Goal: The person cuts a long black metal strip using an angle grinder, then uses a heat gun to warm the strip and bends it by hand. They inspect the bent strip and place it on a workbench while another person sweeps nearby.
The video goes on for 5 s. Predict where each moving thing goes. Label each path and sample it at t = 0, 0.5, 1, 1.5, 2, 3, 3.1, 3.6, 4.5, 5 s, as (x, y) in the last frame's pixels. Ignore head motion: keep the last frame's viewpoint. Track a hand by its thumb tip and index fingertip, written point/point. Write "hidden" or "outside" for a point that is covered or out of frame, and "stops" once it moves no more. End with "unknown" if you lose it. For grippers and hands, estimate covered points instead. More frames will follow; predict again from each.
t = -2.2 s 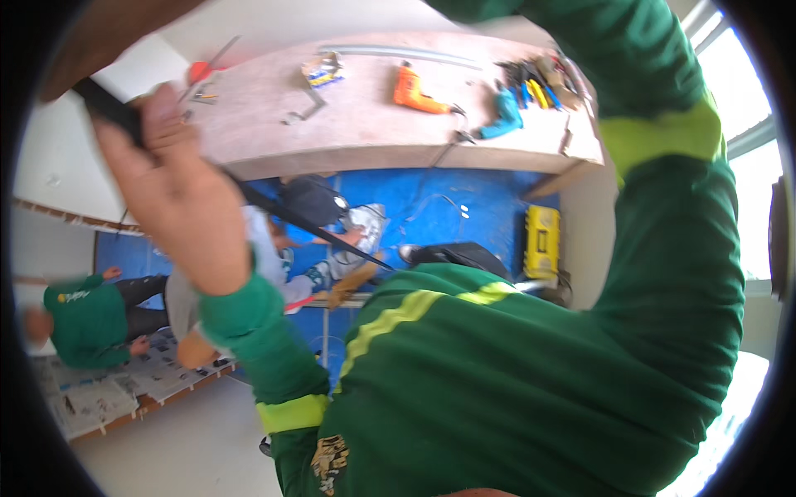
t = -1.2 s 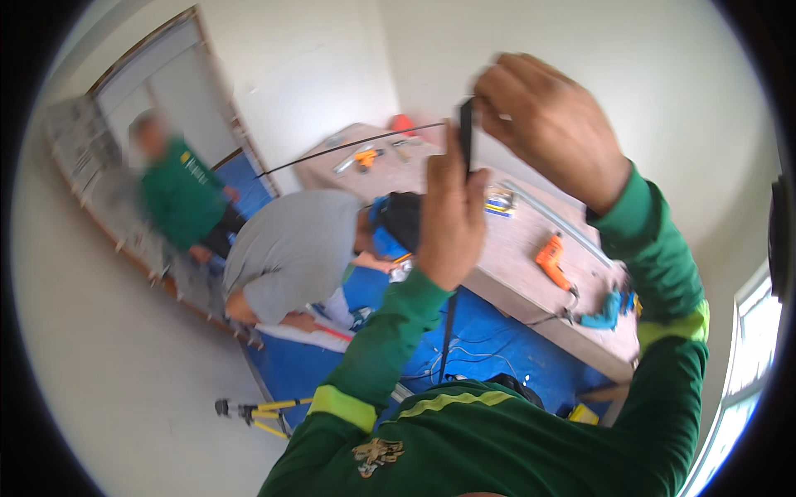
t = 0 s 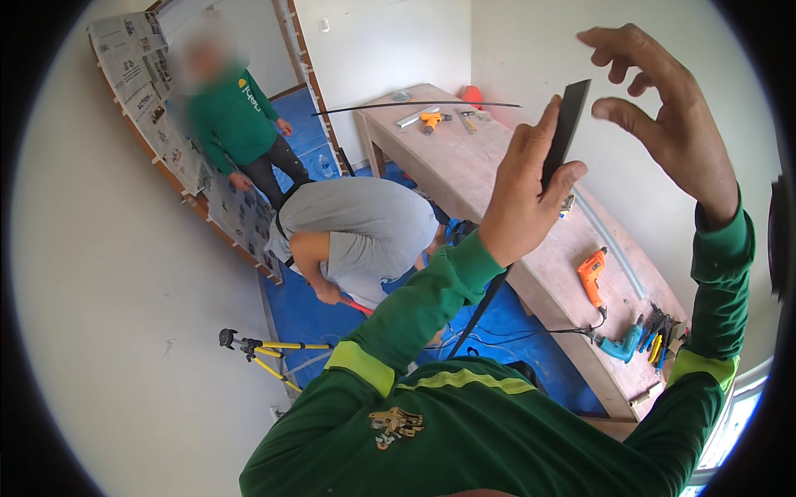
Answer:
long black metal strip: (500, 278) (514, 268) (530, 244) (529, 246) (510, 262) (518, 223) (516, 219) (526, 190) (247, 254) (169, 231)
left hand: (581, 171)/(552, 97) (585, 172)/(564, 98) (576, 163)/(547, 93) (583, 159)/(558, 105) (579, 153)/(559, 100) (539, 122)/(520, 78) (531, 121)/(495, 72) (533, 128)/(495, 79) (164, 173)/(153, 159) (119, 154)/(130, 143)
right hand: (602, 84)/(616, 74) (608, 90)/(610, 77) (601, 74)/(599, 69) (599, 85)/(588, 66) (594, 92)/(599, 83) (548, 93)/(542, 97) (546, 130)/(540, 139) (536, 75)/(529, 47) (228, 243)/(218, 243) (234, 285)/(230, 286)

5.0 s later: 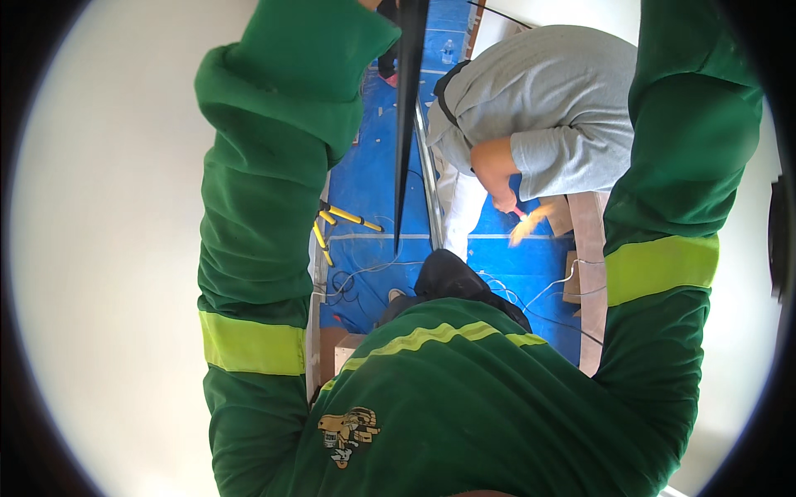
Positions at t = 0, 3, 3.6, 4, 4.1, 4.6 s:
long black metal strip: (409, 75) outside outside hidden hidden hidden
right hand: (441, 220)/(426, 213) (560, 18)/(565, 20) (695, 17)/(700, 23) unknown

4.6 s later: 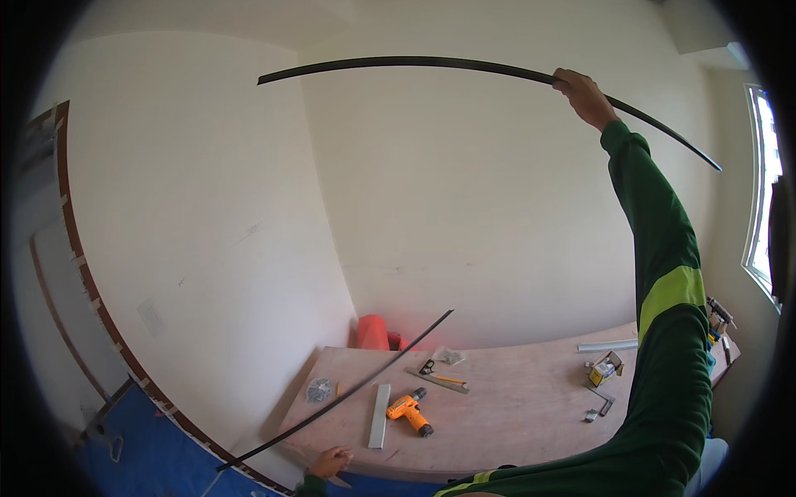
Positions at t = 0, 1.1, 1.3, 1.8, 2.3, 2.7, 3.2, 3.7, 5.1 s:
long black metal strip: (516, 72) (568, 320) (570, 342) (563, 371) (550, 375) (530, 379) stops
left hand: (351, 458)/(350, 450) outside/(415, 495) outside outside outside outside outside outside outside
right hand: (558, 83)/(560, 85) (577, 320)/(574, 320) (579, 345)/(575, 344) (587, 364)/(586, 364) (563, 369)/(559, 366) (483, 474)/(479, 467) (488, 470)/(489, 453) (491, 466)/(493, 450) (494, 466)/(493, 450)

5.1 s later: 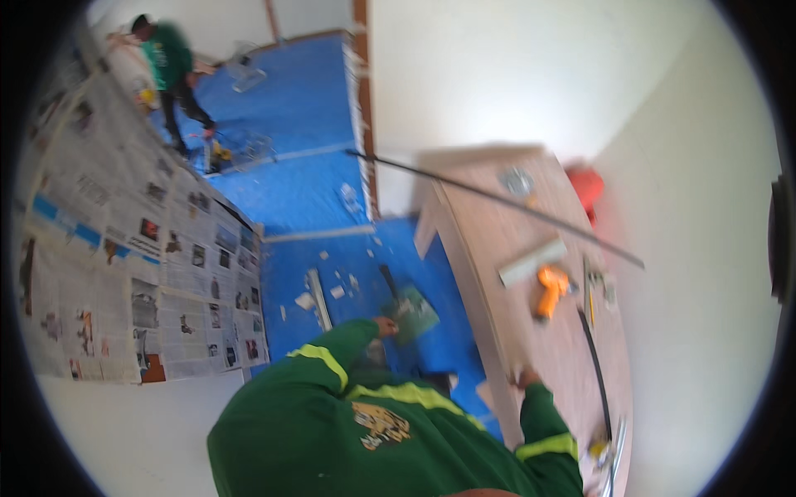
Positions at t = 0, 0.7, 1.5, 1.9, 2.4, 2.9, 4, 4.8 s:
green dustpan with black handle: (412, 314) (412, 314) (353, 320) (292, 362) (288, 376) hidden hidden (283, 367)
left hand: (399, 331)/(396, 324) (388, 275)/(382, 254) (293, 345)/(287, 341) (248, 386)/(242, 387) (239, 380)/(223, 385) (333, 350)/(331, 350) (347, 346)/(348, 344) (362, 345)/(358, 344)

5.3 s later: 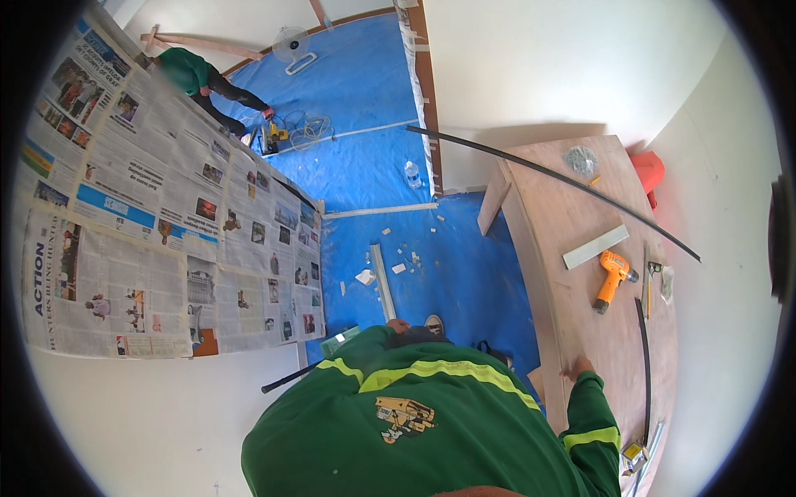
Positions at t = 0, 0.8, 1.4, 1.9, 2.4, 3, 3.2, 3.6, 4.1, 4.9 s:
short silver metal channel: (596, 246) (596, 246) (596, 246) (596, 246) (596, 246) (587, 253) (587, 238) (710, 374) hidden hidden
left hand: (413, 325)/(411, 324) (424, 324)/(422, 321) (497, 266)/(497, 264) (560, 218)/(567, 210) (559, 220)/(567, 211) (557, 220)/(562, 213) (556, 219)/(562, 210) (555, 214)/(561, 205) (529, 220)/(527, 197) (533, 229)/(510, 184)
right hand: (558, 376)/(576, 365) (557, 378)/(573, 368) (516, 386)/(524, 386) (479, 394)/(473, 393) (641, 359)/(634, 367) (555, 251)/(571, 277) (572, 242)/(566, 259) (676, 410)/(688, 405) (606, 435)/(607, 443) (641, 334)/(650, 339)

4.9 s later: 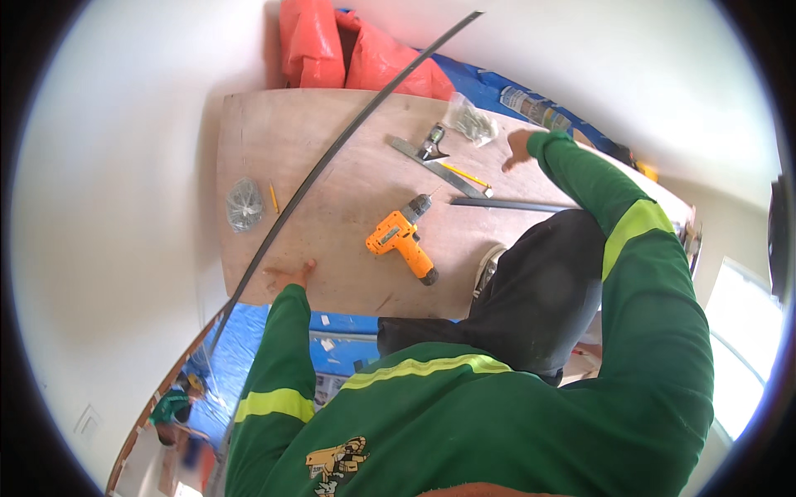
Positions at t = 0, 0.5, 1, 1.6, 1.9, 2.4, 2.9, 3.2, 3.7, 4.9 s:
long black metal strip: (553, 207) (553, 207) (553, 207) (553, 207) (553, 207) (589, 216) (711, 253) hidden hidden hidden
long black metal strip: (321, 165) (321, 165) (321, 165) (321, 165) (321, 165) (316, 173) (403, 122) hidden hidden hidden
left hand: (314, 264)/(262, 269) (321, 274)/(267, 278) (321, 265)/(274, 278) (328, 295)/(309, 283) (330, 198)/(309, 172) (320, 176)/(313, 162) (371, 322)/(331, 214) outside unknown
right hand: (503, 175)/(518, 154) (504, 179)/(509, 160) (507, 177)/(502, 151) (508, 203)/(516, 185) (527, 221)/(528, 202) (534, 223)/(532, 214) (676, 263)/(676, 249) unknown

